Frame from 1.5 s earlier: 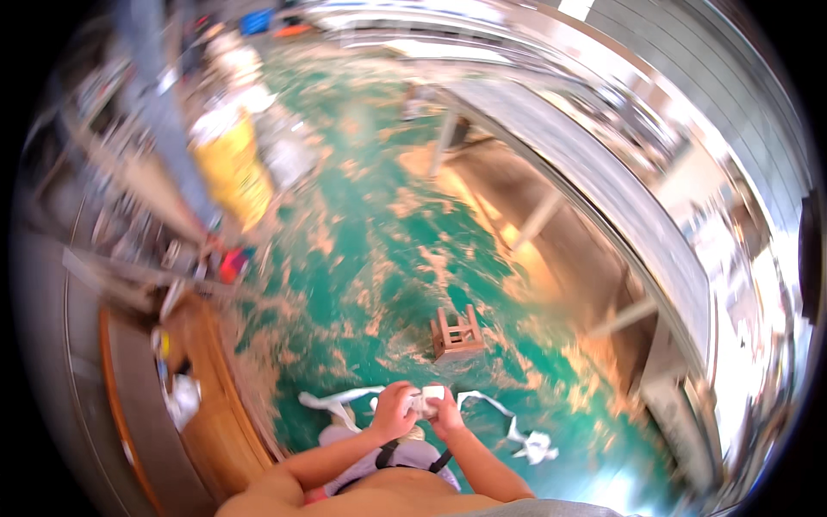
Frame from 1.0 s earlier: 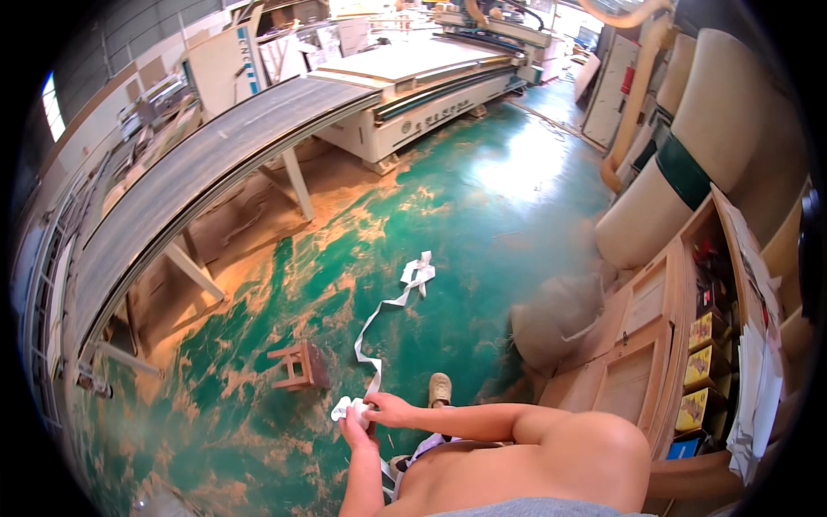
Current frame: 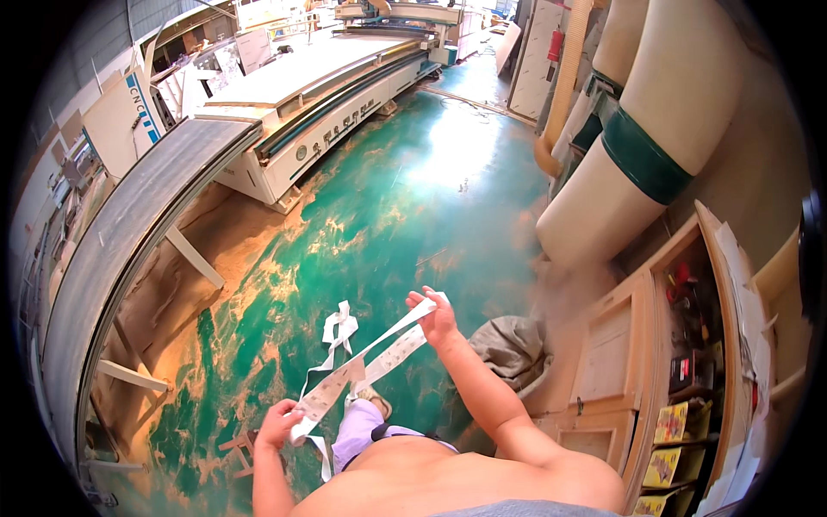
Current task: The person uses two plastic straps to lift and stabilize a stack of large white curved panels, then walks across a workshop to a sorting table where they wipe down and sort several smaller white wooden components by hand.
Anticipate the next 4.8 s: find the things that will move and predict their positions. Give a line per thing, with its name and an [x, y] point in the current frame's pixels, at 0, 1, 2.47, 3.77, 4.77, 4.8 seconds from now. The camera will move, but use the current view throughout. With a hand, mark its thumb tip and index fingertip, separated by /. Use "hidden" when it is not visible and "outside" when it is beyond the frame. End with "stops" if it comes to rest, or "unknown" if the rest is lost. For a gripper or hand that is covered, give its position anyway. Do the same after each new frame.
long white strip of printed labels: [339, 380] [399, 151] [332, 86] [325, 77] [338, 90] [339, 91]
small white printed label: hidden hidden hidden [321, 123] [311, 97] [311, 97]
left hand: [303, 413]/[302, 409] [390, 151]/[391, 143] [331, 91]/[331, 93] [321, 79]/[321, 79] [338, 89]/[333, 92] [340, 90]/[335, 93]
right hand: [431, 291]/[425, 285] [396, 137]/[409, 132] [329, 66]/[321, 72] [322, 74]/[321, 76] [325, 83]/[312, 80] [325, 83]/[312, 80]

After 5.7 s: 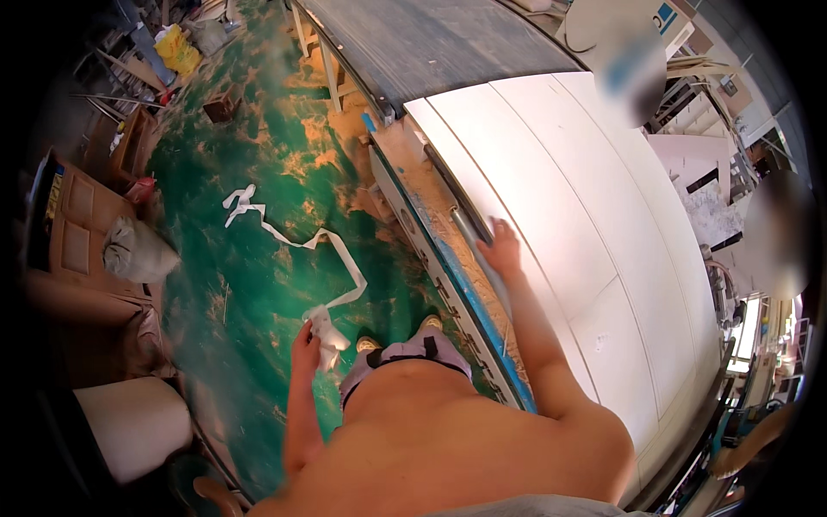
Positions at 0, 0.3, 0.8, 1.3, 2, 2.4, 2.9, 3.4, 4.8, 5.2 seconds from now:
long white strip of printed labels: [326, 333] [369, 260] [353, 240] [325, 152] [365, 149] [393, 148] [441, 238] [493, 316] [354, 231] [336, 154]
small white printed label: hidden hidden hidden hidden [468, 126] [542, 268] [620, 382] [635, 386] hidden hidden
left hand: [315, 339]/[309, 323] [361, 273]/[356, 256] [338, 229]/[339, 222] [318, 156]/[324, 154] [358, 130]/[364, 131] [401, 138]/[407, 141] [448, 225]/[453, 226] [495, 302]/[498, 295] [335, 220]/[345, 208] [307, 149]/[317, 138]
right hand: [476, 243]/[491, 220] [387, 277]/[384, 271] [345, 220]/[342, 188] [350, 107]/[342, 111] [472, 126]/[467, 131] [543, 265]/[537, 267] [622, 377]/[624, 379] [638, 382]/[642, 389] [371, 176]/[377, 163] [378, 85]/[376, 94]

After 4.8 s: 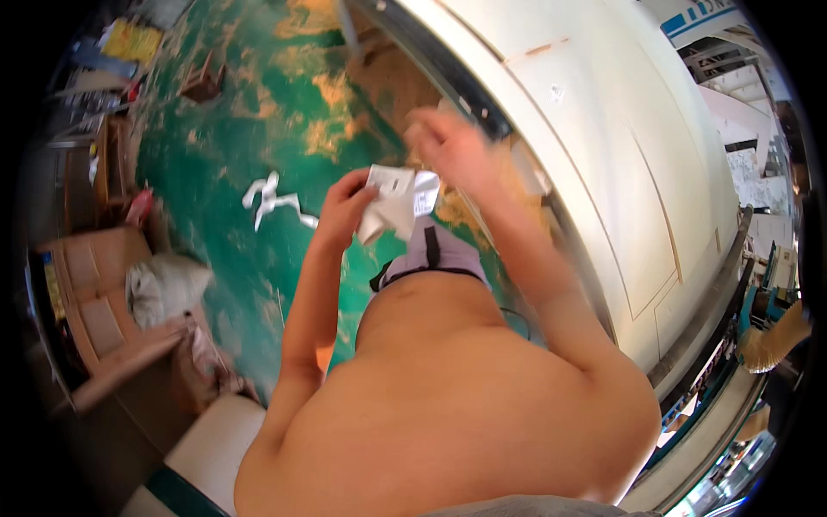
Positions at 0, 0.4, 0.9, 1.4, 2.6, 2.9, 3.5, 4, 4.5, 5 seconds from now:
long white strip of printed labels: [393, 200] [350, 112] outside outside [546, 11] [528, 19] outside hidden [157, 4] outside
small white printed label: hidden [386, 10] outside [647, 83] [634, 51] stops
small white printed label: hidden hidden hidden hidden [651, 4] [700, 79] [707, 55] hidden hidden hidden
left hand: [371, 193]/[378, 177] [317, 115]/[324, 98] outside outside [543, 2]/[544, 5] [523, 13]/[524, 15] outside unknown
right hand: [405, 147]/[406, 129] [383, 30]/[382, 40] outside [643, 92]/[646, 103] [617, 20]/[612, 22] [685, 73]/[685, 81] [567, 20]/[560, 19] outside [208, 4]/[205, 12] outside

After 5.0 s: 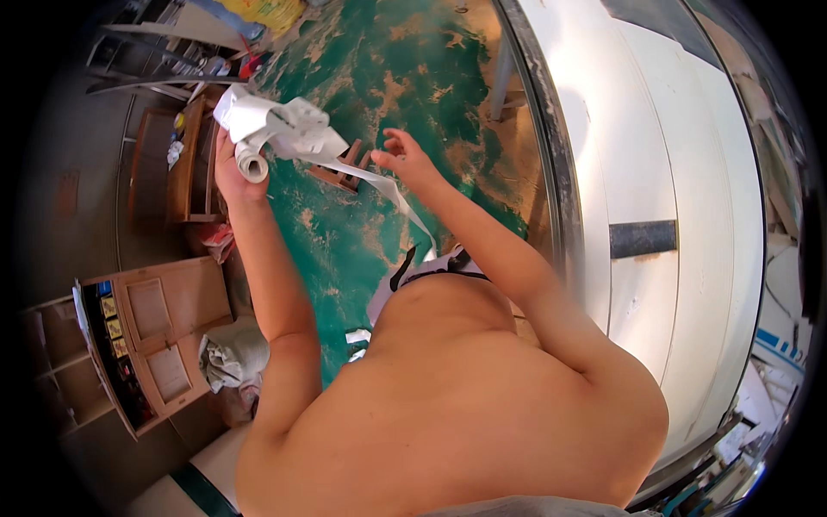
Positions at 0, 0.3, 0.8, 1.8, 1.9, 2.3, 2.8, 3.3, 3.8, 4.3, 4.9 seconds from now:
long white strip of printed labels: [274, 129] [284, 80] [286, 79] [318, 27] [313, 25] [315, 12] [286, 14] [212, 62] [178, 102] [172, 112] [174, 146]
small white printed label: hidden [373, 104] [584, 63] hidden hidden hidden hidden hidden hidden hidden hidden
left hand: [231, 129]/[233, 111] [236, 93]/[239, 78] [251, 82]/[256, 77] [289, 20]/[290, 23] [285, 20]/[286, 22] [291, 14]/[294, 15] [275, 14]/[276, 15] [224, 93]/[220, 103] [198, 143]/[196, 147] [180, 156]/[180, 160] [171, 192]/[172, 195]
right hand: [374, 157]/[380, 144] [374, 119]/[372, 116] [584, 81]/[588, 78] [570, 29]/[592, 28] [566, 23]/[590, 24] outside [283, 2]/[284, 8] [191, 36]/[191, 40] [163, 71]/[162, 75] [157, 106]/[158, 106] [172, 131]/[175, 131]

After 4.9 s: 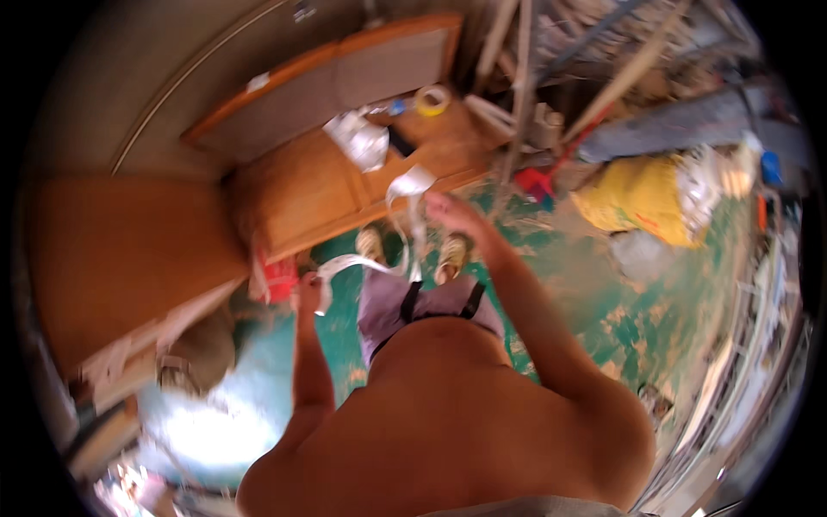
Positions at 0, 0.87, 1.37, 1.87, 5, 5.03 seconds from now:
long white strip of printed labels: [403, 220] [441, 401] stops
white rectangular wood panel: outside outside outside outside [574, 505] [577, 505]
left hand: [322, 274]/[318, 270] [504, 295]/[507, 288] [555, 342]/[555, 340] [568, 409]/[569, 405] [613, 476]/[619, 470] [615, 474]/[622, 468]
right hand: [433, 214]/[435, 210] [445, 404]/[447, 402] [441, 437]/[439, 435] [470, 459]/[467, 456] outside outside

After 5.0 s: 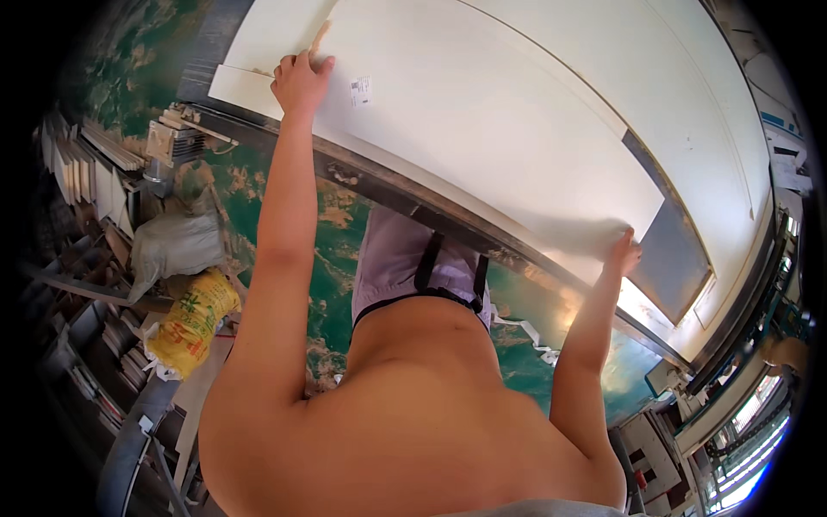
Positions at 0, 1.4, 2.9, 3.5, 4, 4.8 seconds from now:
white rectangular wood panel: [488, 133] [356, 52] [194, 127] [102, 161] [78, 146] [68, 94]
left hand: [330, 63]/[306, 57] [273, 24]/[253, 31] [159, 103]/[167, 107] [109, 185]/[119, 183] [89, 205]/[97, 202] [69, 122]/[75, 121]
right hand: [628, 227]/[635, 246] [600, 169]/[616, 199] [475, 28]/[477, 38] outside/[211, 1] [110, 40]/[123, 32] unknown

